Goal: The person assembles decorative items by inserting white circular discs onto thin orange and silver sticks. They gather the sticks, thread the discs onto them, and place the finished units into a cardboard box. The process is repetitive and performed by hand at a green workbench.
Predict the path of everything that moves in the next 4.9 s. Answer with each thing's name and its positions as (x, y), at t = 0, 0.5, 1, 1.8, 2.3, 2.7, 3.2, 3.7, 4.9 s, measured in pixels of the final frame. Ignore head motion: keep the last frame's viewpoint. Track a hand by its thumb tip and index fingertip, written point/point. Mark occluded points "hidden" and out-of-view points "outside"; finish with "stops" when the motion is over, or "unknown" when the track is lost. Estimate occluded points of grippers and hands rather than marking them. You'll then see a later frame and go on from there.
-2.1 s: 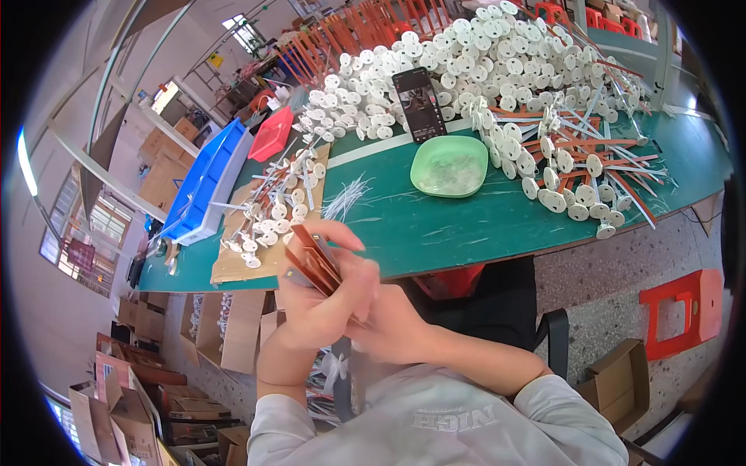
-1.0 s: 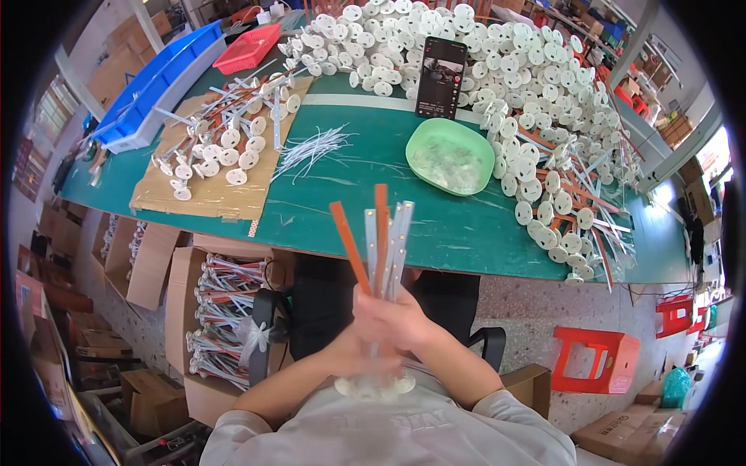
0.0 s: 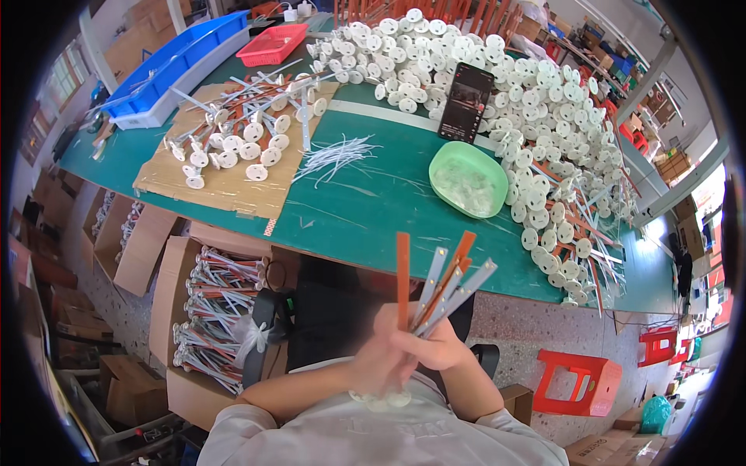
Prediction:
bundle of orange and silver sticks with white discs: (410, 326) (328, 285) (317, 274) (405, 312) (422, 332) (418, 332) (410, 325) (405, 303) (411, 297)
white twist tie: hidden hidden (342, 154) (409, 327) (408, 334) (406, 339) (404, 346) (402, 325) (406, 310)
left hand: (403, 338)/(409, 361) (321, 305)/(352, 323) (310, 288)/(340, 303) (392, 327)/(423, 315) (415, 353)/(422, 361) (423, 369)/(428, 342) (409, 362)/(420, 357) (403, 328)/(415, 323) (403, 310)/(417, 309)
right hand: (388, 337)/(388, 337) (363, 184)/(375, 184) (359, 163)/(363, 157) (415, 333)/(425, 329) (424, 377)/(430, 371) (423, 373)/(413, 359) (417, 356)/(413, 350) (417, 323)/(416, 322) (418, 331)/(410, 322)

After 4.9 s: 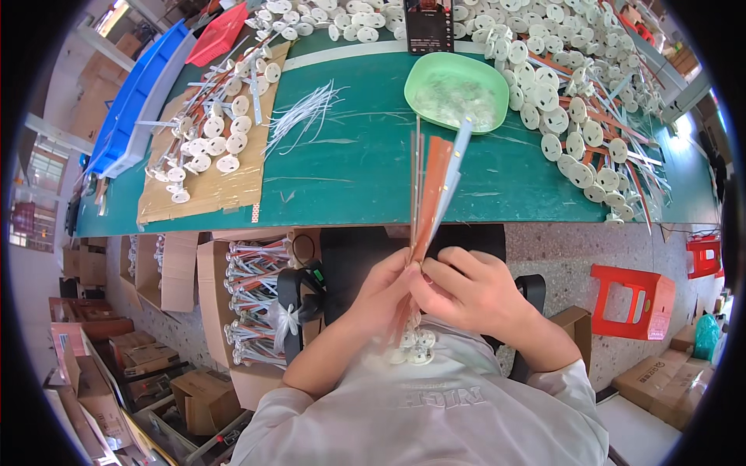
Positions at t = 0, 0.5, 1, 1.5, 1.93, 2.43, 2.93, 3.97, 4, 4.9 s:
bundle of orange and silver sticks with white discs: (420, 247) (402, 248) (392, 245) (401, 250) (413, 264) (422, 266) (421, 262) (419, 268) (418, 265) (160, 324)
white twist tie: (416, 263) (397, 267) (399, 275) (393, 270) (403, 281) (414, 283) (417, 279) (411, 287) (411, 284) hidden
left hand: (415, 264)/(432, 258) (400, 265)/(409, 259) (387, 267)/(394, 264) (396, 266)/(406, 260) (404, 281)/(411, 279) (419, 282)/(422, 282) (421, 280)/(419, 266) (418, 286)/(419, 270) (418, 287)/(417, 270) (170, 327)/(174, 326)
right hand: (434, 286)/(419, 280) (409, 268)/(425, 252) (409, 271)/(412, 261) (412, 282)/(404, 274) (415, 295)/(406, 293) (423, 290)/(429, 287) (431, 273)/(439, 259) (423, 282)/(429, 258) (421, 282)/(429, 259) (367, 152)/(370, 151)

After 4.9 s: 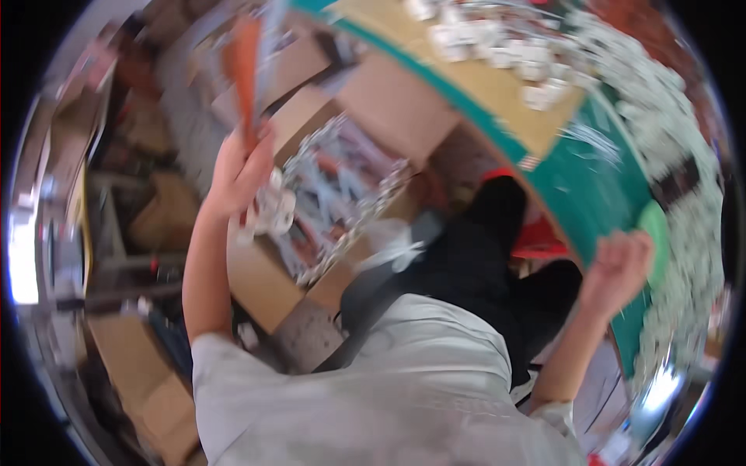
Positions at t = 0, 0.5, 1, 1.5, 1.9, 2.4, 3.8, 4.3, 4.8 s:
bundle of orange and silver sticks with white discs: (253, 122) (285, 156) (323, 190) (329, 201) (330, 208) (339, 203) (346, 198) hidden hidden
left hand: (268, 139)/(272, 141) (285, 163)/(280, 155) (333, 184)/(323, 189) (339, 199)/(333, 205) (337, 204)/(312, 210) (352, 205)/(326, 195) (375, 219)/(372, 213) (340, 88)/(337, 89) (549, 41)/(576, 35)
right hand: (637, 237)/(636, 237) (646, 221)/(632, 221) (634, 219)/(630, 220) (627, 220)/(622, 228) (623, 217)/(619, 223) (612, 214)/(610, 225) (571, 217)/(579, 226) (521, 225)/(534, 225) (523, 227)/(527, 222)

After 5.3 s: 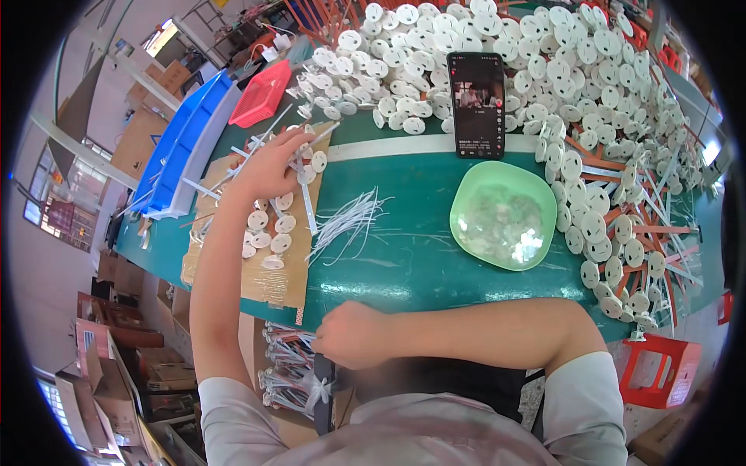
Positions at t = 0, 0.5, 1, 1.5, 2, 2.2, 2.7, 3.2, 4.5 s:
bunch of orange and silver sticks with white discs: hidden (293, 129) (259, 98) (294, 117) (223, 206) (203, 194) (151, 175) (238, 171) (164, 160)
left hand: (291, 176)/(314, 138) (301, 146)/(305, 135) (240, 80)/(264, 88) (287, 93)/(302, 106) (225, 202)/(224, 211) (220, 180)/(214, 188) (149, 156)/(152, 154) (245, 164)/(241, 165) (176, 143)/(170, 129)

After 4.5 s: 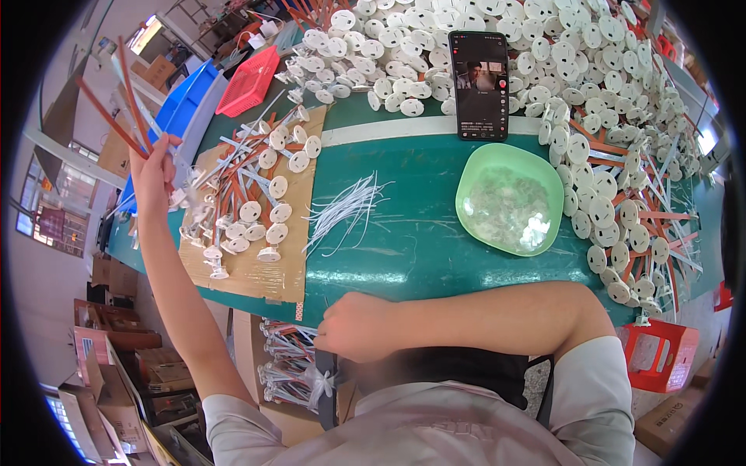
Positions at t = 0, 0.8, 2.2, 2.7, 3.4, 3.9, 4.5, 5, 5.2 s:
bunch of orange and silver sticks with white discs: (149, 154) (245, 232) (346, 183) (316, 182) (298, 212) (290, 215) (296, 217) (315, 211) (322, 210)
left hand: (162, 135)/(155, 121) (297, 227)/(327, 231) (255, 204)/(260, 208) (269, 224)/(272, 217) (229, 197)/(220, 189) (213, 200)/(205, 193) (212, 182)/(204, 175) (219, 177)/(216, 179) (205, 182)/(205, 182)
right hand: (346, 349)/(339, 341) (286, 317)/(322, 303) (290, 248)/(319, 202) (291, 213)/(304, 216) (302, 245)/(299, 229) (299, 252)/(291, 230) (307, 257)/(296, 230) (307, 250)/(331, 249) (313, 245)/(342, 247)

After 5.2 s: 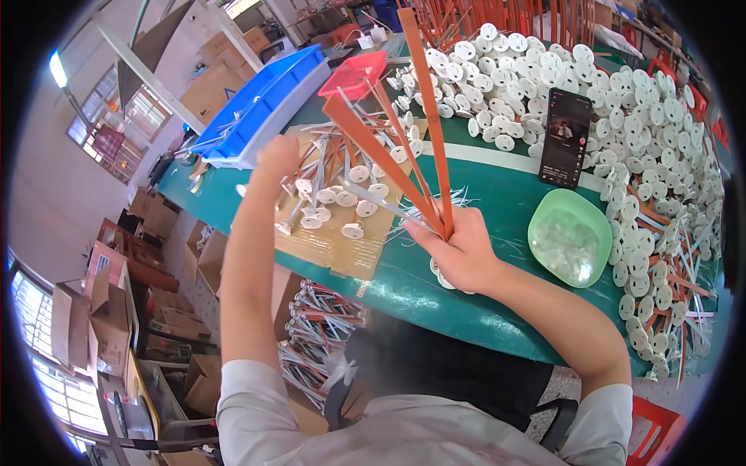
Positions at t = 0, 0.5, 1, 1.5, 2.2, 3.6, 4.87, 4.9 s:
bunch of orange and silver sticks with white discs: (427, 200) (455, 185) (455, 182) (448, 181) (426, 187) (398, 194) (459, 196) (459, 199)
small bunch of orange and silver sticks with white discs: (277, 161) (313, 121) (305, 109) (350, 122) (328, 98) (361, 113) (415, 209) (419, 216)
left hand: (292, 153)/(290, 153) (333, 116)/(331, 114) (316, 98)/(318, 99) (364, 128)/(354, 122) (340, 95)/(343, 101) (365, 117)/(354, 114) (442, 239)/(452, 202) (443, 241)/(457, 203)
right hand: (411, 227)/(433, 237) (424, 222)/(446, 236) (425, 227)/(432, 232) (422, 220)/(432, 225) (414, 227)/(438, 241) (408, 236)/(406, 221) (444, 237)/(441, 214) (446, 241)/(441, 216)

